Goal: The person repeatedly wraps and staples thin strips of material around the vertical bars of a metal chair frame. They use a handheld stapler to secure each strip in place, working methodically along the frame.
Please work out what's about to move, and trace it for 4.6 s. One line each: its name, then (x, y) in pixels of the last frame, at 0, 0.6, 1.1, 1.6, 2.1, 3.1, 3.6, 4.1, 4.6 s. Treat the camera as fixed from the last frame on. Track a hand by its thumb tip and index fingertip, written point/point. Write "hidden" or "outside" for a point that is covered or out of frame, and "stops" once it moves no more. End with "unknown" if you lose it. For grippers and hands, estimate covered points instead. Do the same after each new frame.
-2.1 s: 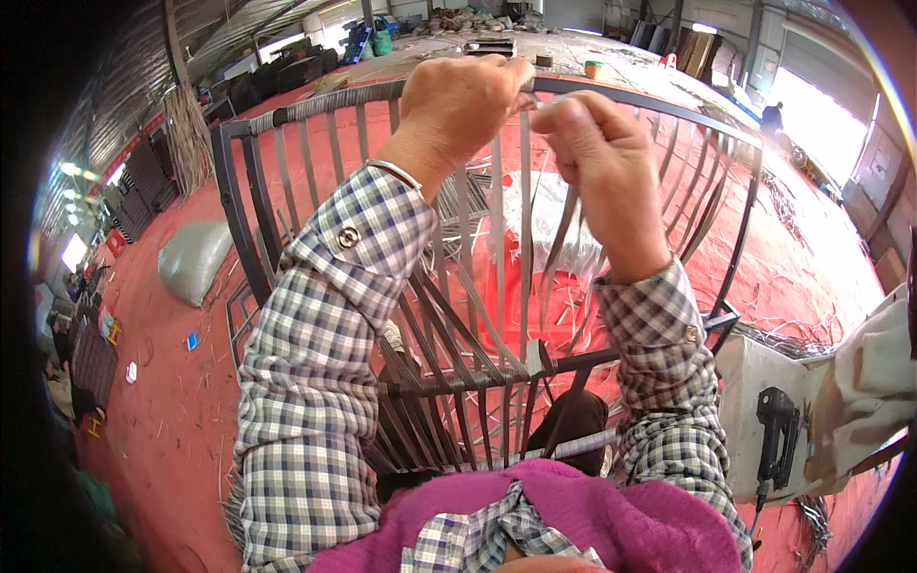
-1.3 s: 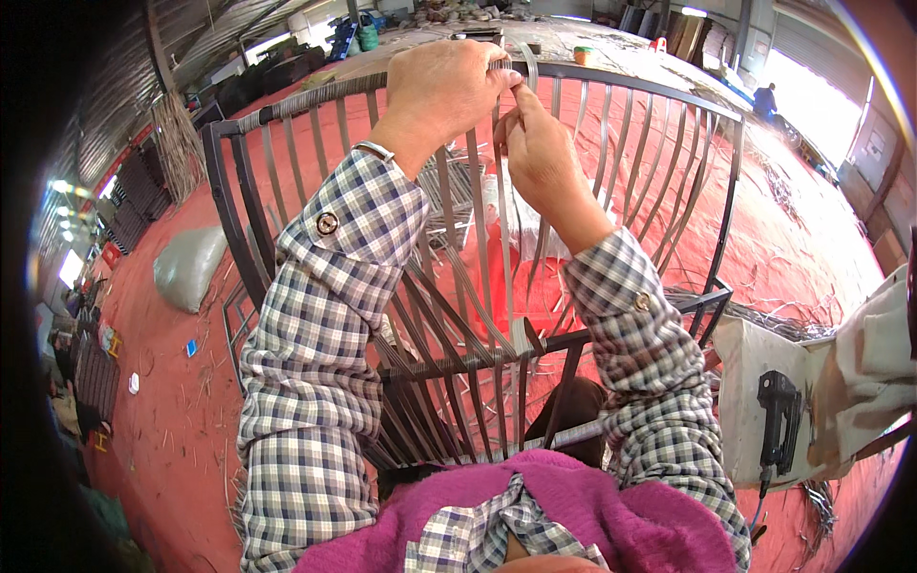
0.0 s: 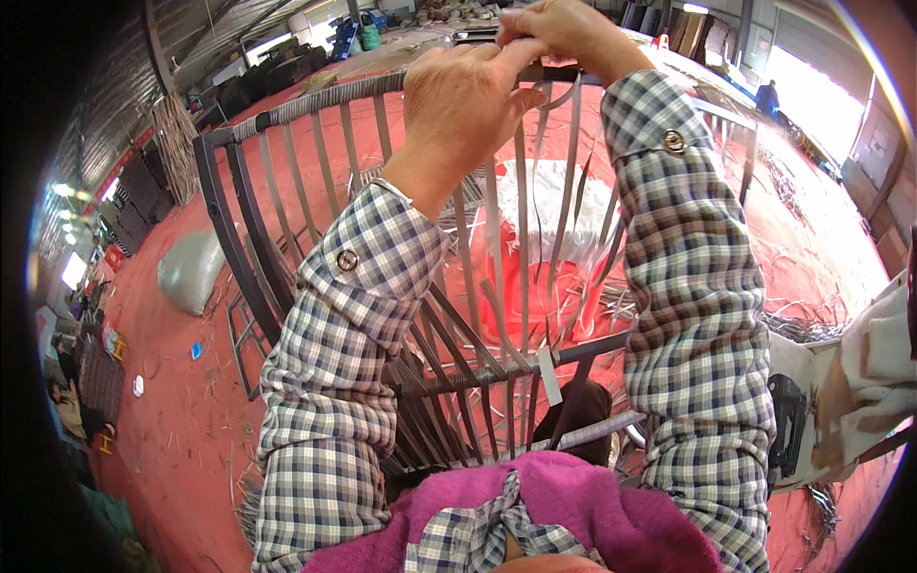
black metal chair frame with gray strips: (494, 284) (485, 275) (511, 275) (499, 274) (496, 276) (492, 281) (474, 274) (490, 289) (505, 264)
thin gray rattan strip: (566, 89) (563, 92) (533, 126) (516, 123) (521, 111) (559, 91) (584, 146) (575, 261) (510, 177)
left hand: (544, 91)/(542, 53) (507, 92)/(501, 71) (535, 81)/(509, 86) (520, 82)/(500, 85) (528, 83)/(496, 85) (546, 72)/(522, 46) (499, 85)/(488, 66) (494, 87)/(485, 81) (513, 89)/(494, 70)
right hand: (504, 19)/(506, 43) (821, 346)/(811, 350) (597, 137)/(587, 117) (503, 124)/(525, 104) (531, 114)/(527, 106) (525, 16)/(523, 33) (653, 242)/(645, 241) (687, 410)/(672, 391) (499, 263)/(491, 229)

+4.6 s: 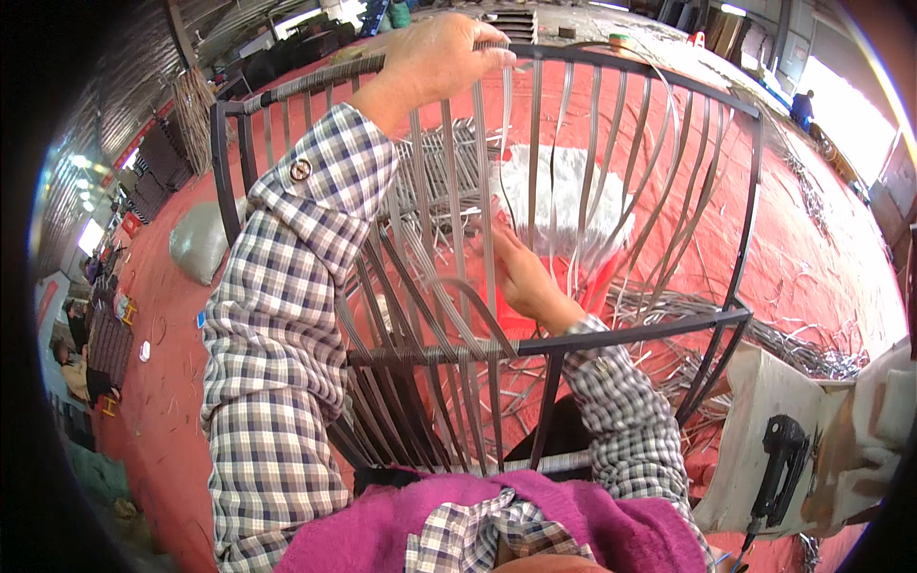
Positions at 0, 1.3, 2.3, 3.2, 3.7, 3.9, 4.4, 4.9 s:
black metal chair frame with gray strips: (490, 261) (485, 302) (472, 370) (465, 298) (462, 292) (462, 293) (464, 301) (460, 303)
thin gray rattan strip: (504, 165) (501, 378) (474, 470) (496, 515) (474, 405) (474, 397) (475, 378) (475, 366)
left hand: (509, 65)/(492, 45) (502, 272)/(502, 257) (472, 450)/(472, 445) (488, 508)/(486, 504) (473, 265)/(451, 271) (475, 265)/(459, 273) (479, 272)/(461, 280) (476, 262)/(459, 244)
right hand: (490, 258)/(483, 221) (499, 421)/(495, 431) (472, 495)/(465, 494) (505, 504)/(499, 509) (520, 488)/(519, 480) (516, 484)/(515, 477) (480, 294)/(472, 272) (473, 300)/(469, 285)

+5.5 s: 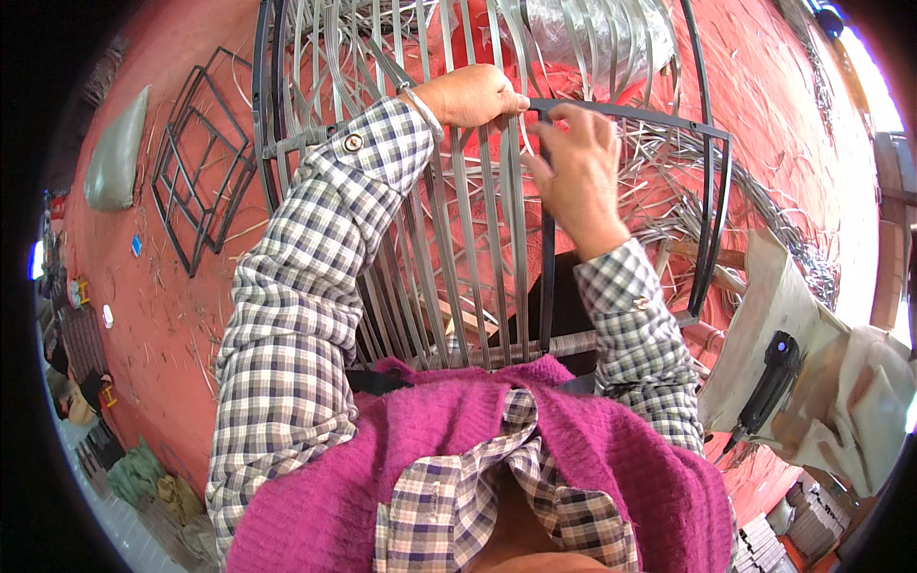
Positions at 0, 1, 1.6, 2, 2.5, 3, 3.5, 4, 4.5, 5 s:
thin gray rattan strip: (516, 186) (536, 138) (513, 103) (517, 175) (515, 168) (519, 158) (549, 135) (533, 125) (524, 100) (515, 146)
left hand: (528, 108)/(508, 118) (522, 100)/(503, 110) (507, 101)/(502, 86) (522, 115)/(512, 108) (531, 106)/(515, 116) (539, 101)/(515, 119) (531, 110)/(521, 106) (518, 114)/(510, 93) (534, 117)/(527, 98) (526, 110)/(511, 124)
right hand: (534, 151)/(538, 123) (555, 109)/(529, 119) (497, 53)/(493, 58) (576, 90)/(575, 89) (524, 166)/(538, 139) (531, 155)/(539, 142) (544, 148)/(549, 154) (557, 87)/(535, 110) (549, 44)/(544, 59) (507, 160)/(524, 139)

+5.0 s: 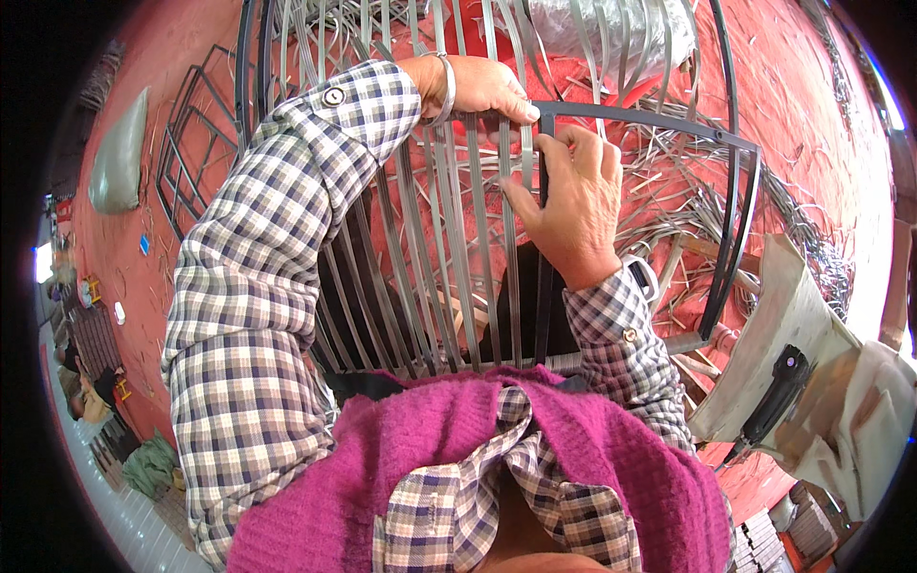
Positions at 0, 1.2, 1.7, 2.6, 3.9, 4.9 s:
black metal chair frame with gray strips: (502, 120) (510, 122) (500, 121) (504, 120) (514, 115) (566, 14)
thin gray rattan strip: (524, 158) (515, 201) (512, 248) (495, 228) (517, 248) (763, 443)
black pneumatic staple gun: (778, 390) (778, 390) (788, 366) (658, 169) (778, 292) (824, 362)
left hand: (537, 118)/(520, 131) (544, 79)/(519, 89) (528, 71)/(502, 83) (537, 71)/(516, 81) (568, 79)/(513, 102) (771, 86)/(742, 18)
right hand: (515, 176)/(534, 154) (709, 107)/(691, 90) (769, 377)/(789, 379) (652, 200)/(650, 194) (762, 300)/(767, 292) (713, 172)/(716, 151)

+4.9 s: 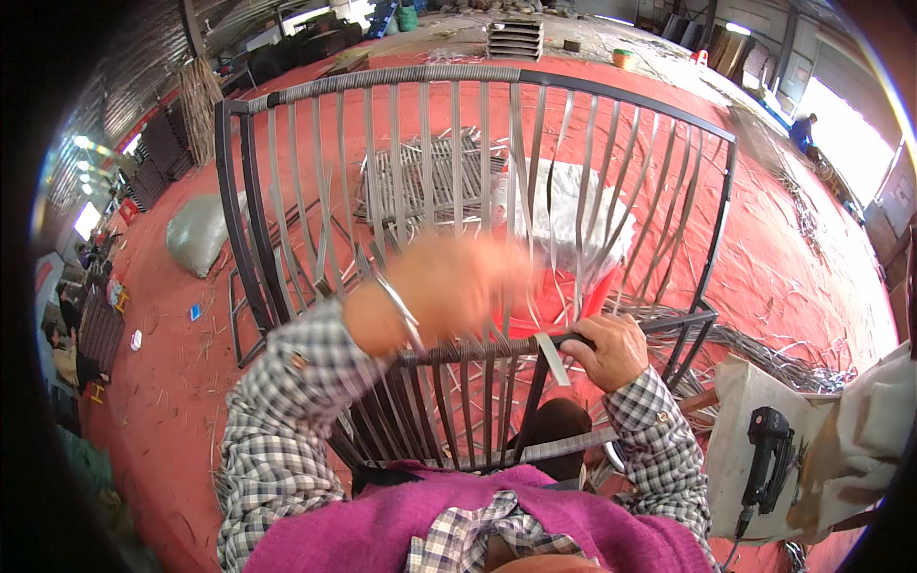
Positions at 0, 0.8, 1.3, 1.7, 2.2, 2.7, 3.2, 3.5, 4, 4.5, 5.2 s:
black metal chair frame with gray strips: (480, 272) (443, 307) (432, 330) (448, 325) (451, 326) (446, 338) (433, 339) (432, 323) (467, 321) (470, 324) (455, 326)
thin gray rattan strip: (517, 165) (500, 118) (531, 38) (643, 106) (579, 96) (547, 95) (588, 136) (662, 180) (540, 176) (545, 113) (517, 108)
left hand: (518, 304)/(524, 270) (498, 79)/(494, 28) (515, 76)/(513, 40) (520, 75)/(516, 37) (500, 84)/(498, 53) (510, 86)/(518, 51) (514, 92)/(508, 52) (504, 96)/(496, 57) (533, 81)/(516, 74) (544, 85)/(510, 81) (515, 80)/(496, 62)
right hand: (561, 346)/(572, 333) (565, 84)/(526, 126) outside/(563, 13) (537, 146)/(530, 85) (511, 145)/(525, 180) (591, 64)/(538, 106) (643, 59)/(616, 92) (812, 426)/(796, 429) (651, 189)/(639, 161) (543, 139)/(569, 115) (553, 62)/(505, 100)

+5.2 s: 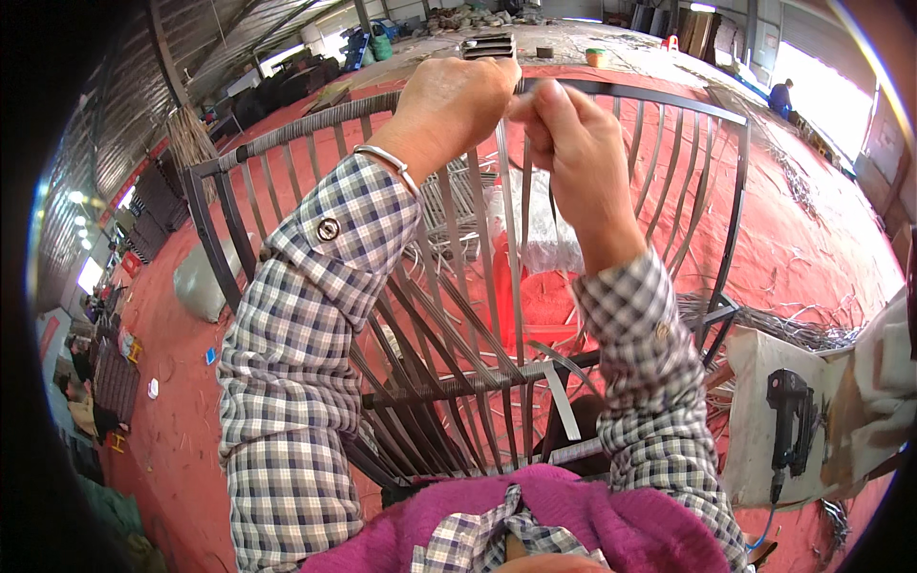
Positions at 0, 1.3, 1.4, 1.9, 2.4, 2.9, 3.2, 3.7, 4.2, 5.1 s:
black metal chair frame with gray strips: (484, 289) (490, 270) (493, 269) (489, 276) (479, 331) (494, 335) (507, 372) (516, 383) (499, 429) (492, 420)
thin gray rattan strip: (513, 115) (624, 56) (566, 70) (510, 145) (484, 293) (561, 383) (543, 465) (537, 513) (536, 524) (537, 533)
left hand: (509, 93)/(494, 82) (489, 93)/(482, 78) (491, 90)/(480, 77) (483, 103)/(472, 88) (459, 148)/(452, 134) (568, 361)/(563, 343) (535, 447)/(532, 426) (526, 485)/(525, 469) (520, 548)/(530, 529) (518, 532)/(529, 516)
right hand: (536, 74)/(508, 103) (799, 404)/(807, 390) (664, 395)/(653, 382) (490, 152)/(506, 124) (538, 444)/(531, 450) (534, 465)/(525, 467) (540, 466)/(529, 464) (550, 525)/(542, 522) (532, 533)/(525, 539) (545, 542)/(539, 551)

